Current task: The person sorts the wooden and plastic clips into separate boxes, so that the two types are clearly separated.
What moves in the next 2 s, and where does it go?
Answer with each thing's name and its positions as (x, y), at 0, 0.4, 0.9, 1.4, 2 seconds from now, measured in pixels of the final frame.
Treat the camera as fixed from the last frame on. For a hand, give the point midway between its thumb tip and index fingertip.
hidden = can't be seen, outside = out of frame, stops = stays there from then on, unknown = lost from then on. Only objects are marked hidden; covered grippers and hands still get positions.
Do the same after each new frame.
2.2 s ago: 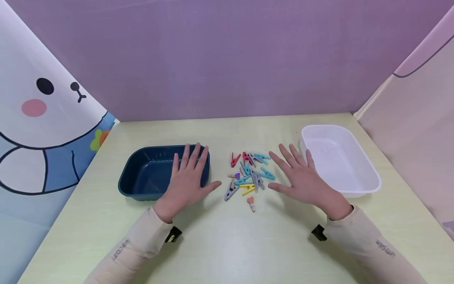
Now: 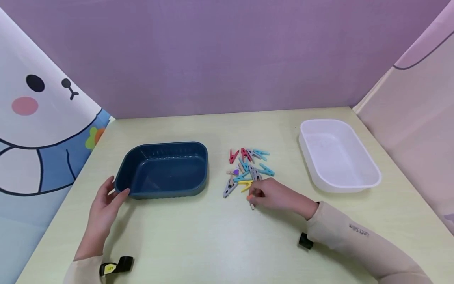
wooden clip with orange heart: (252, 204) (250, 205) (250, 204) (245, 197) (232, 184)
right hand: (248, 202) (250, 202) (251, 200) (246, 191) (232, 180)

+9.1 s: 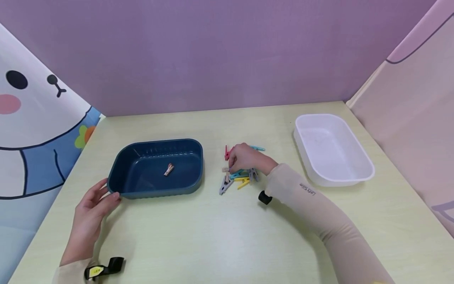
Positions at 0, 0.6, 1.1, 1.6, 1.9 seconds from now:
wooden clip with purple heart: (228, 169) (228, 168) (226, 163) (223, 156) (217, 152)
right hand: (228, 172) (229, 170) (228, 164) (222, 156) (217, 152)

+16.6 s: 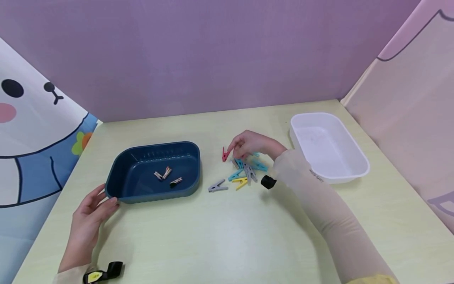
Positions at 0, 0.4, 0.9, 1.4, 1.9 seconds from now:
pale wooden clip: (235, 164) (235, 164) (234, 163) (234, 163) (227, 153)
right hand: (230, 155) (233, 161) (232, 166) (231, 165) (226, 155)

